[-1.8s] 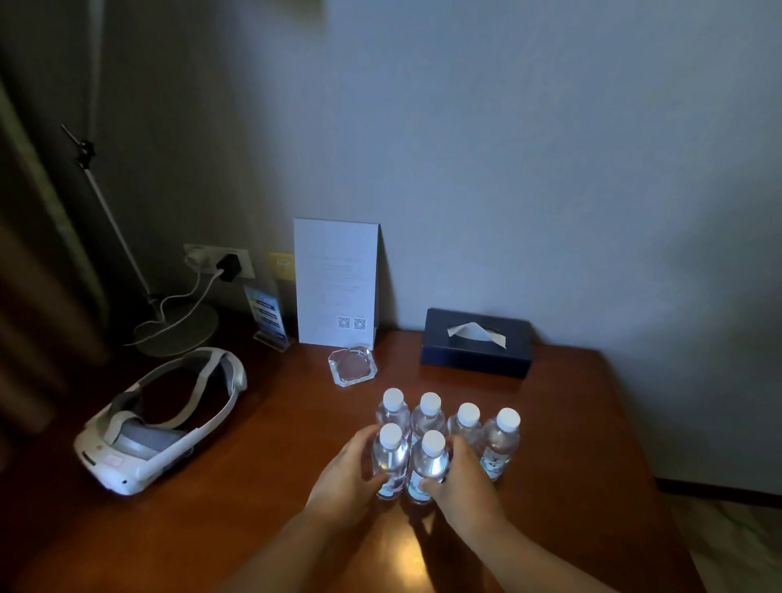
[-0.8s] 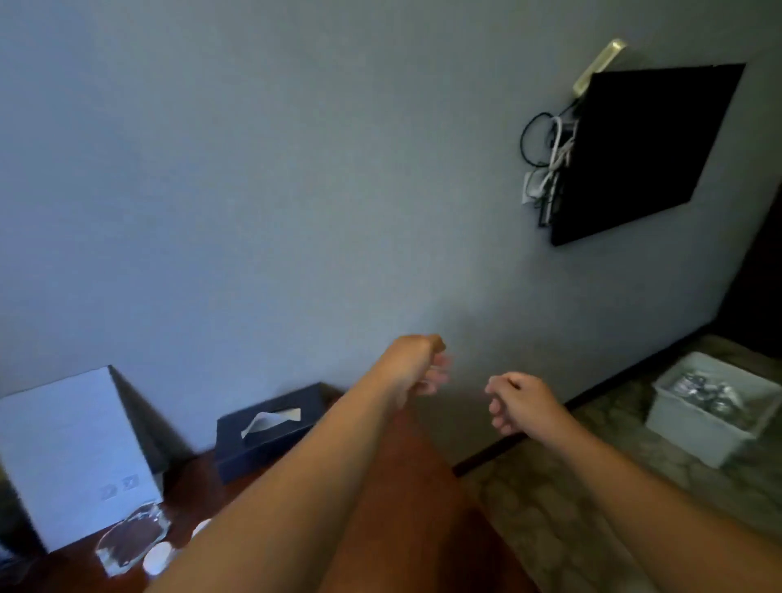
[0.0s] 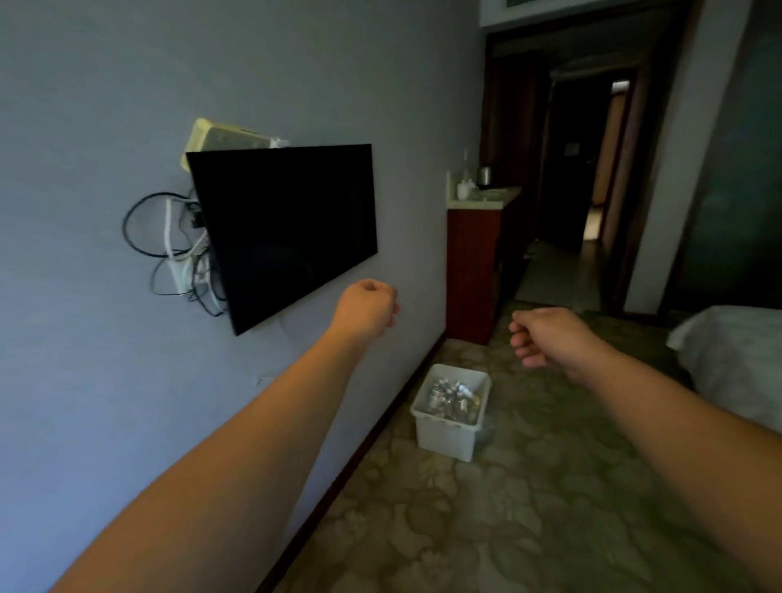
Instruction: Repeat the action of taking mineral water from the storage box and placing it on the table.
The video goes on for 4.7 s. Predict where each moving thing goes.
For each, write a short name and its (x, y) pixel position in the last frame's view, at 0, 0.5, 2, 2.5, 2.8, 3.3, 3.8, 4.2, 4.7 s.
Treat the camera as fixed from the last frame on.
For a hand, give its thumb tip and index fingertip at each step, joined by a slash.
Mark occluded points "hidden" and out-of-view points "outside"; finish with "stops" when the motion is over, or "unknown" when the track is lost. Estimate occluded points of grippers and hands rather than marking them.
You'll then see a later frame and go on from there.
clear water bottle with white cap: hidden hidden hidden hidden (450, 420) (453, 395) (444, 306) (437, 239) (410, 214)
clear water bottle with white cap: hidden hidden hidden hidden (470, 419) (469, 396) (456, 312) (442, 238) (411, 217)
left hand: (387, 294)/(395, 300) (423, 249)/(428, 254) (456, 331)/(458, 330) (456, 417)/(453, 414) (457, 419)/(447, 422) (456, 399)/(455, 394) (435, 293)/(440, 294) (434, 222)/(426, 224) (400, 179)/(391, 178)
right hand: (515, 315)/(510, 333) (514, 250)/(508, 261) (481, 341)/(479, 342) (474, 416)/(462, 411) (473, 426)/(466, 424) (467, 395)/(467, 397) (454, 306)/(449, 316) (440, 233)/(434, 234) (413, 204)/(393, 210)

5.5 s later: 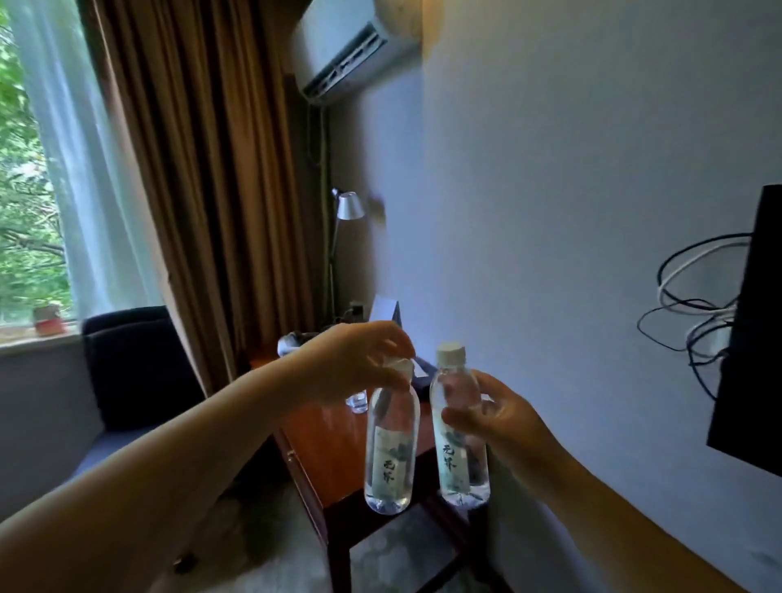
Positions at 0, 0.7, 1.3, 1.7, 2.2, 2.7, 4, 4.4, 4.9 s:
clear water bottle with white cap: (392, 438) (307, 353) (299, 361) (316, 376) (323, 379) (319, 378) hidden hidden hidden
clear water bottle with white cap: (459, 428) (333, 352) (324, 368) (339, 386) (335, 392) (330, 392) hidden hidden hidden
left hand: (411, 386)/(415, 355) (313, 332)/(324, 315) (306, 350)/(316, 343) (318, 367)/(330, 366) (325, 371)/(337, 370) (327, 368)/(337, 367) (392, 417)/(379, 418) (475, 572)/(459, 581) outside
right hand: (446, 405)/(444, 372) (325, 344)/(327, 332) (317, 369)/(325, 362) (331, 387)/(344, 380) (328, 395)/(344, 387) (323, 399)/(335, 389) (394, 491)/(389, 487) outside unknown

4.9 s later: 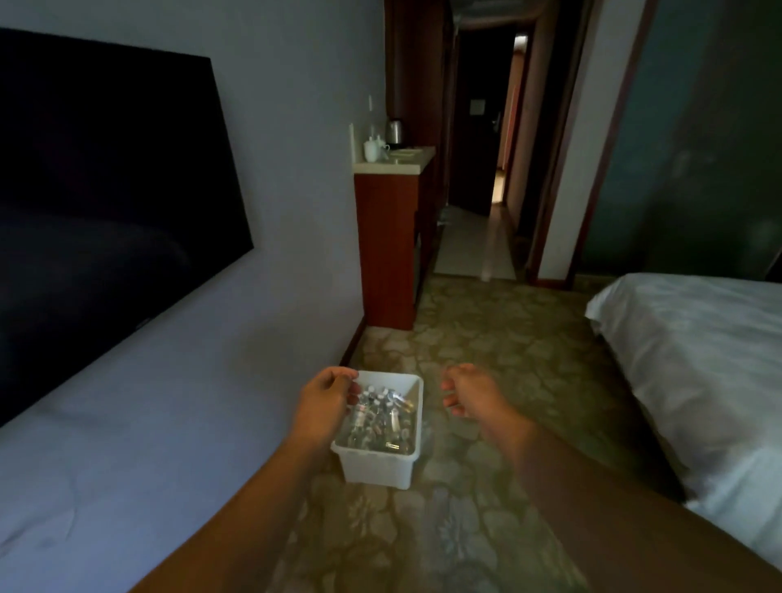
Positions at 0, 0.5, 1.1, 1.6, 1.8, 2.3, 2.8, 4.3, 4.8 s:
clear water bottle with white cap: hidden hidden hidden (364, 406) (363, 407) (354, 361) (334, 291) hidden hidden
clear water bottle with white cap: hidden hidden hidden (378, 405) (377, 402) (380, 359) (364, 268) hidden hidden
left hand: (345, 377)/(358, 378) (349, 309)/(356, 309) (360, 372)/(363, 373) (373, 414)/(354, 410) (368, 412)/(354, 410) (357, 354)/(357, 363) (332, 287)/(333, 284) unknown
right hand: (448, 369)/(441, 375) (397, 318)/(395, 319) (386, 378)/(385, 379) (370, 397)/(368, 404) (371, 393)/(370, 401) (390, 347)/(386, 352) (355, 253)/(349, 260) unknown

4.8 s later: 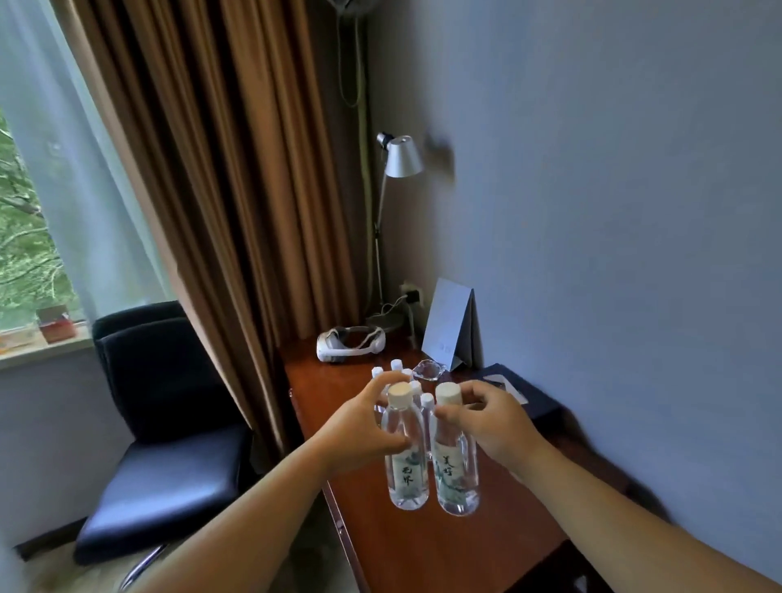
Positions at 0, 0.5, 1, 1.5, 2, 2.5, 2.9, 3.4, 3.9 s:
clear water bottle with white cap: (404, 449) (316, 401) (333, 388) (356, 396) (343, 381) hidden hidden hidden hidden
clear water bottle with white cap: (453, 450) (356, 409) (350, 398) (359, 400) (354, 398) hidden hidden hidden hidden
left hand: (410, 446)/(413, 379) (321, 402)/(332, 369) (338, 396)/(349, 371) (355, 402)/(370, 384) (345, 388)/(362, 367) (408, 359)/(400, 364) outside unknown
right hand: (434, 405)/(438, 391) (354, 389)/(368, 389) (349, 385)/(364, 391) (363, 395)/(369, 397) (356, 394)/(371, 386) (445, 404)/(433, 406) outside unknown

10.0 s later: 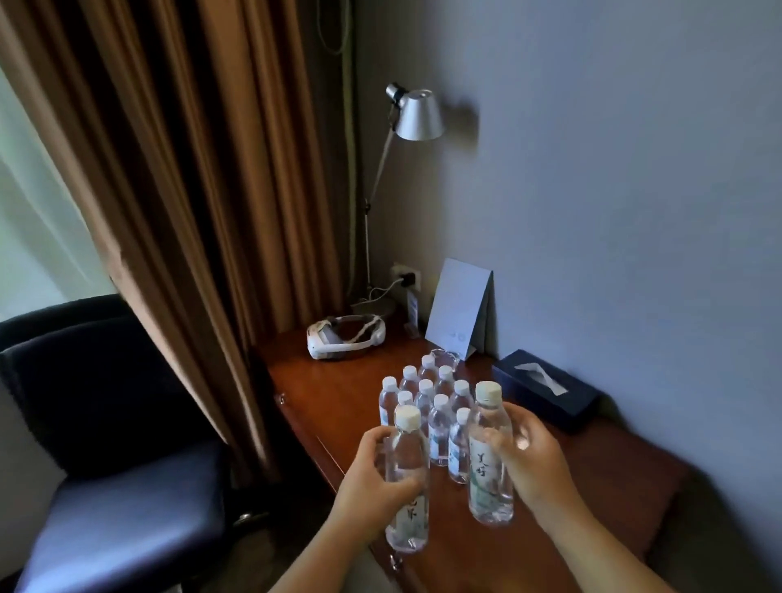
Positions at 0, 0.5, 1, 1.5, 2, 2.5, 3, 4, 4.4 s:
clear water bottle with white cap: (407, 479) (411, 443) (420, 458) (415, 440) (419, 444) hidden hidden hidden hidden
clear water bottle with white cap: (490, 455) (451, 453) (442, 471) (439, 467) (438, 459) hidden hidden hidden hidden
left hand: (428, 483)/(403, 435) (426, 457)/(417, 418) (417, 471)/(418, 438) (411, 453)/(408, 430) (411, 454)/(404, 453) (455, 503)/(447, 512) outside unknown
right hand: (485, 431)/(488, 407) (444, 450)/(464, 437) (436, 484)/(452, 455) (434, 477)/(453, 463) (431, 466)/(453, 454) (528, 517)/(533, 512) unknown

